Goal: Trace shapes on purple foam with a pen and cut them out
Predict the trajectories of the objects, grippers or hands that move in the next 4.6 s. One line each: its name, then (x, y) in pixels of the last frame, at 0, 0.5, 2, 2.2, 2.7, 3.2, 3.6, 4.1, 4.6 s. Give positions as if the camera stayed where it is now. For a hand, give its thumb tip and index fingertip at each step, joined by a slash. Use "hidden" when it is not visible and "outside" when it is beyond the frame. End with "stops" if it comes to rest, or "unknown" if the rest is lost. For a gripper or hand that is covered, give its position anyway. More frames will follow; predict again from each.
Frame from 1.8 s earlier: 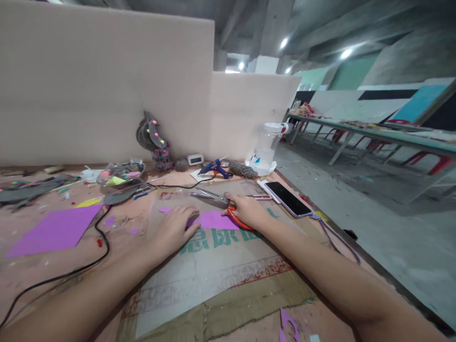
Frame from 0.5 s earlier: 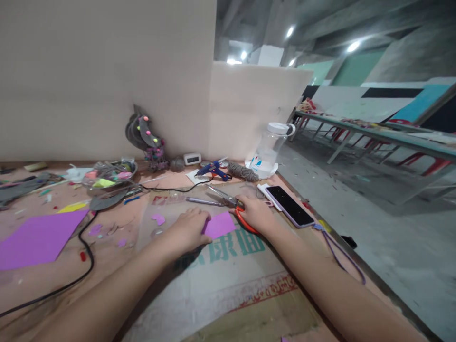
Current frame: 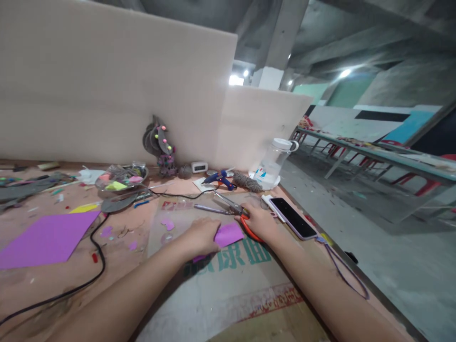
red and yellow handled scissors: (241, 213) (247, 215) (228, 230) (230, 229) (232, 229) (231, 232) (230, 232) (235, 219) (234, 218)
purple foam piece with traced shapes: (225, 236) (215, 246) (178, 175) (186, 181) (191, 187) (191, 187) (189, 187) (203, 179) (205, 181)
left hand: (218, 248)/(222, 233) (218, 235)/(214, 236) (179, 180)/(176, 189) (189, 187)/(184, 197) (197, 196)/(197, 213) (195, 193)/(192, 211) (189, 192)/(182, 211) unknown
right hand: (237, 217)/(241, 208) (238, 213)/(241, 207) (236, 240)/(218, 235) (234, 236)/(217, 233) (237, 230)/(220, 234) (234, 232)/(220, 236) (231, 235)/(217, 237) (238, 215)/(223, 223) (236, 214)/(222, 223)

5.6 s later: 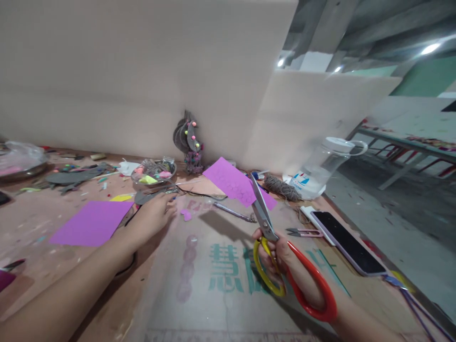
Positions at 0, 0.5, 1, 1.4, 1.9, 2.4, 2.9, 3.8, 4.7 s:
red and yellow handled scissors: (272, 237) (269, 254) (272, 259) (272, 262) (271, 260) (268, 261) (267, 262) (265, 263) (265, 259)
purple foam piece with traced shapes: (237, 184) (227, 193) (225, 198) (225, 200) (225, 199) (223, 200) (228, 212) (230, 216) (228, 231)
left hand: (177, 207)/(179, 197) (232, 202)/(225, 222) (231, 213)/(223, 234) (230, 212)/(218, 234) (228, 208)/(216, 228) (228, 210)/(214, 229) (234, 224)/(219, 241) (222, 199)/(212, 221) (227, 210)/(214, 227)
right hand: (276, 234)/(258, 241) (277, 263)/(251, 257) (285, 271)/(251, 262) (282, 270)/(252, 263) (279, 268)/(251, 263) (271, 268)/(252, 266) (278, 273)/(251, 266) (269, 276)/(249, 265) (269, 263)/(253, 268)

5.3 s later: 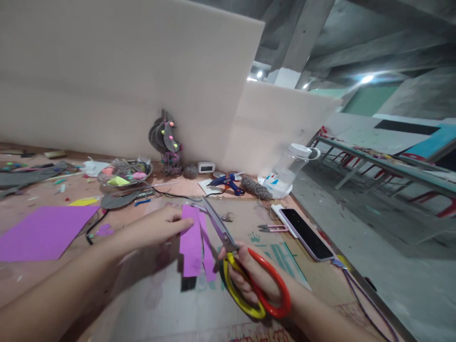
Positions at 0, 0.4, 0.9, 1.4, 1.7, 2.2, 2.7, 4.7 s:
red and yellow handled scissors: (234, 250) (238, 237) (240, 237) (239, 238) (238, 236) stops
purple foam piece with traced shapes: (190, 240) (173, 273) (173, 265) (172, 258) stops
narrow purple foam strip: (208, 255) (208, 255) (216, 244) (217, 242) (217, 242) (222, 239) (193, 275) (101, 230)
left hand: (194, 222)/(180, 236) (202, 237)/(209, 237) (207, 238)/(210, 239) (219, 249)/(219, 236) (218, 251)/(217, 237) (222, 253)/(221, 238) (217, 275)/(233, 266) (143, 212)/(148, 205)
right hand: (238, 243)/(224, 259) (244, 227)/(231, 246) (244, 225)/(231, 245) (239, 224)/(229, 246) (240, 222)/(226, 242) (241, 223)/(227, 236) (240, 226)/(227, 237) (238, 229)/(226, 236)

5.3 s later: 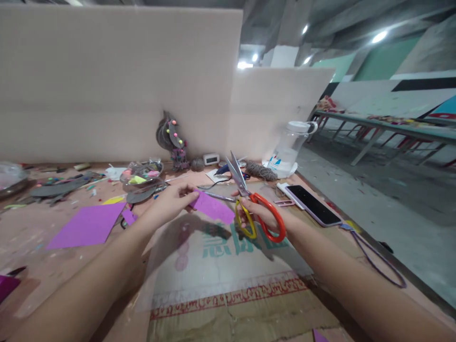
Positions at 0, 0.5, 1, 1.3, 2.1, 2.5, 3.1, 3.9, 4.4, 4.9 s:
red and yellow handled scissors: (247, 196) (262, 182) (235, 217) (238, 213) (239, 211) (238, 210) (242, 205) (240, 205) (246, 199) (244, 198)
purple foam piece with traced shapes: (213, 207) (225, 190) (197, 162) (195, 161) (212, 177) (211, 179) (205, 192) (187, 261) stops
narrow purple foam strip: (129, 218) (129, 218) (129, 218) (129, 218) (129, 218) (129, 218) (129, 218) (129, 218) (129, 218) (125, 233)
left hand: (202, 194)/(199, 199) (208, 191)/(200, 202) (192, 171)/(184, 183) (191, 171)/(183, 183) (205, 185)/(196, 195) (206, 186)/(196, 196) (205, 192)/(199, 204) (175, 204)/(177, 204) (141, 221)/(147, 214) (129, 221)/(137, 219)
right hand: (239, 199)/(235, 198) (249, 193)/(250, 186) (232, 223)/(228, 225) (234, 221)/(230, 223) (233, 213)/(231, 219) (230, 212)/(232, 220) (233, 205)/(232, 213) (235, 206)/(235, 213) (245, 199)/(238, 207) (244, 200)/(238, 209)

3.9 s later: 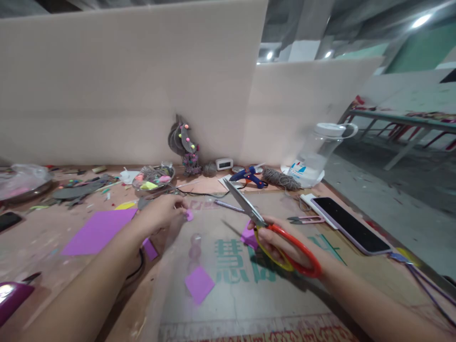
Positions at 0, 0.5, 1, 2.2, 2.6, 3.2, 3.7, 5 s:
red and yellow handled scissors: (261, 224) (266, 215) (263, 213) (262, 215) stops
narrow purple foam strip: (150, 249) (150, 249) (133, 245) (135, 251) stops
tiny purple flower template: hidden hidden hidden (155, 223) (174, 229) (200, 285) (200, 278) (198, 277)
left hand: (185, 214)/(187, 214) (150, 232)/(156, 223) (139, 231)/(147, 228) (159, 220)/(153, 224) (174, 230)/(178, 225) (201, 274)/(204, 280) (199, 276)/(203, 277) (195, 286)/(208, 279)
right hand: (256, 227)/(253, 232) (265, 215)/(256, 223) (263, 215)/(256, 225) (261, 219)/(253, 222) stops

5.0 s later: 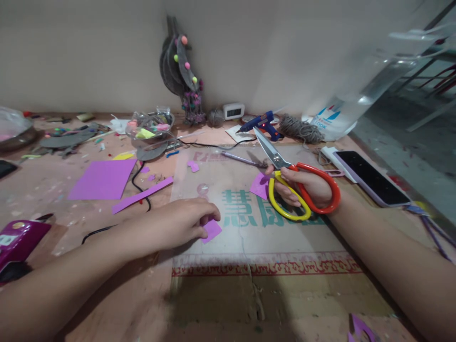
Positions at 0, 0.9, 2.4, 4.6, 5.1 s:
red and yellow handled scissors: (281, 165) (283, 165) (286, 166) (285, 168) (299, 158)
purple foam piece with traced shapes: (211, 230) (211, 230) (211, 230) (219, 221) (254, 186)
tiny purple flower template: (207, 221) (216, 217) (170, 185) (147, 182) (147, 182)
left hand: (205, 228)/(218, 223) (217, 210)/(219, 215) (170, 181)/(175, 168) (217, 230)/(221, 218) (247, 180)/(251, 169)
right hand: (279, 169)/(269, 174) (279, 169)/(268, 172) (283, 167)/(271, 174) (279, 170)/(270, 175) (284, 171)/(270, 160)

